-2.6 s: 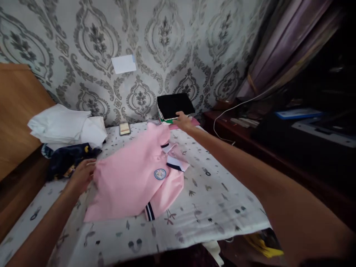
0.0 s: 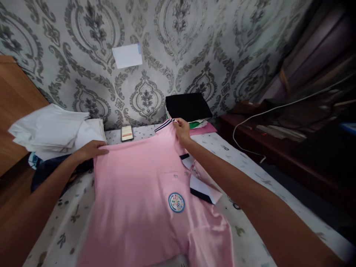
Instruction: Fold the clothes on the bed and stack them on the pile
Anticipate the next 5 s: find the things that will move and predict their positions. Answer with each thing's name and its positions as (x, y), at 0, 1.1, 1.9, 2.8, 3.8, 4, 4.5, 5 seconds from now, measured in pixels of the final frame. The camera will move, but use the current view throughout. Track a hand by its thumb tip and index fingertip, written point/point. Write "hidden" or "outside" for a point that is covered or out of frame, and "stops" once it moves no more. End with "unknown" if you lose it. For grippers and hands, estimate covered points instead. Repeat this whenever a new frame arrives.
pink polo shirt: (151, 199) (149, 194) (151, 192) (156, 200) (150, 205) (148, 210) (146, 200) (147, 196)
left hand: (110, 152)/(106, 153) (171, 148)/(173, 143) (182, 142)/(184, 143) outside outside (99, 219)/(102, 219) (106, 184)/(101, 172) (121, 166)/(117, 157)
right hand: (173, 124)/(170, 123) (196, 149)/(193, 151) (206, 158)/(201, 150) (214, 184)/(214, 187) outside outside outside outside

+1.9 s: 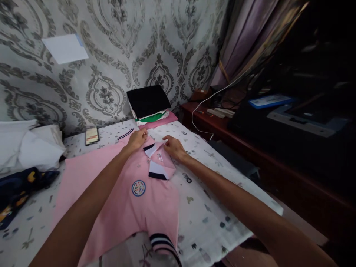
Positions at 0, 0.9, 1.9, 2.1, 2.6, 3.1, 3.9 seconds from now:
pink polo shirt: (120, 189) (112, 196) (106, 203) (101, 208) (108, 199) (110, 195) (103, 202)
left hand: (145, 136)/(148, 136) outside outside (50, 234)/(58, 233) (67, 195)/(62, 185) (85, 172)/(81, 164) outside/(56, 250)
right hand: (166, 146)/(162, 139) (168, 167)/(170, 169) (178, 263)/(174, 244) outside/(154, 262) outside/(115, 259) (144, 256)/(139, 256) outside

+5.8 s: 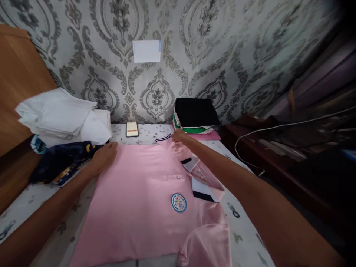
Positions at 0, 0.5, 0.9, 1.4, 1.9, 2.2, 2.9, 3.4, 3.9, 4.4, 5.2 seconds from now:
pink polo shirt: (151, 197) (152, 195) (150, 195) (149, 203) (147, 203) (148, 204) (150, 203) (150, 203) (154, 200) (154, 207) (162, 193)
left hand: (115, 150)/(117, 147) (114, 144)/(116, 146) (111, 147)/(111, 150) (106, 170)/(110, 170) (106, 169)/(109, 168) (106, 169)/(108, 167) (110, 156)/(112, 154) (122, 169)/(125, 158) unknown
right hand: (168, 136)/(170, 134) (170, 128)/(171, 128) (181, 138)/(187, 137) (193, 179)/(192, 179) (189, 154)/(194, 157) (190, 154)/(195, 155) (192, 154)/(193, 156) (177, 178)/(173, 178) (221, 230)/(211, 226) (227, 214)/(215, 209) (224, 206)/(224, 212)

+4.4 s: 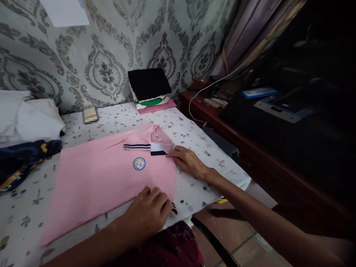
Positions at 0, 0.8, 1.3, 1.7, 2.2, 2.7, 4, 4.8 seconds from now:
pink polo shirt: (114, 172) (120, 159) (122, 160) (125, 159) (119, 159) (114, 161) (115, 158) (114, 157)
left hand: (165, 208)/(168, 205) (136, 141)/(133, 135) (136, 140)/(134, 137) (136, 144)/(135, 140) (99, 176)/(100, 172) (57, 212)/(58, 208) (47, 186)/(49, 179) (58, 173)/(63, 168)
right hand: (172, 158)/(166, 158) (170, 153)/(171, 158) (175, 154)/(174, 158) (175, 153)/(175, 156) (173, 154)/(175, 157) (136, 156)/(128, 158) (133, 143)/(126, 139) (124, 160)/(120, 159)

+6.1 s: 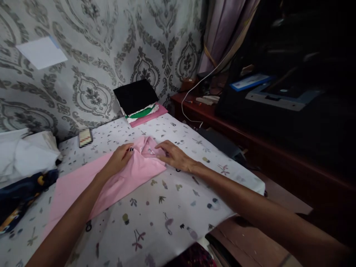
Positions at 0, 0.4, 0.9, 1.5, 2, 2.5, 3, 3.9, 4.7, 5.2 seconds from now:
pink polo shirt: (114, 179) (115, 177) (102, 178) (112, 177) (114, 176) (112, 178) (111, 180) (111, 178) (117, 173) (119, 173)
left hand: (132, 150)/(134, 145) (131, 149)/(129, 151) (128, 167)/(131, 160) (71, 183)/(71, 173) (61, 186)/(64, 176) (56, 190)/(62, 177) (57, 187)/(65, 178) (60, 180)/(58, 180) (100, 156)/(98, 157) (98, 164)/(107, 160)
right hand: (158, 155)/(155, 151) (161, 156)/(166, 159) (152, 158)/(150, 161) (110, 179)/(109, 167) (110, 178)/(110, 167) (111, 177)/(111, 166) (111, 176)/(110, 162) (39, 251)/(42, 246) (107, 201)/(108, 195) (111, 194)/(109, 193)

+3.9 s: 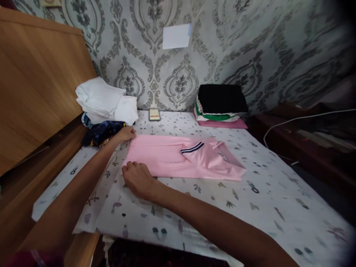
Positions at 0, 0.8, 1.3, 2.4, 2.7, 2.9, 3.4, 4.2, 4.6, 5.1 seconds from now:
pink polo shirt: (178, 157) (193, 157) (193, 158) (191, 157) (191, 157) (190, 158) (195, 157) (196, 157) (210, 155) (219, 156)
left hand: (135, 136)/(134, 135) (178, 134)/(175, 134) (174, 140)/(179, 141) (168, 133)/(169, 132) (167, 133)/(167, 134) (164, 130)/(163, 133) (178, 171)/(178, 154) (166, 150)/(161, 149) (203, 138)/(195, 135) (233, 144)/(226, 137)
right hand: (127, 175)/(126, 172) (185, 174)/(188, 170) (186, 170)/(188, 168) (190, 159)/(186, 153) (171, 149)/(173, 140) (170, 149)/(174, 140) (172, 148)/(173, 140) (180, 135)/(175, 131) (206, 129)/(188, 127) (244, 132)/(212, 128)

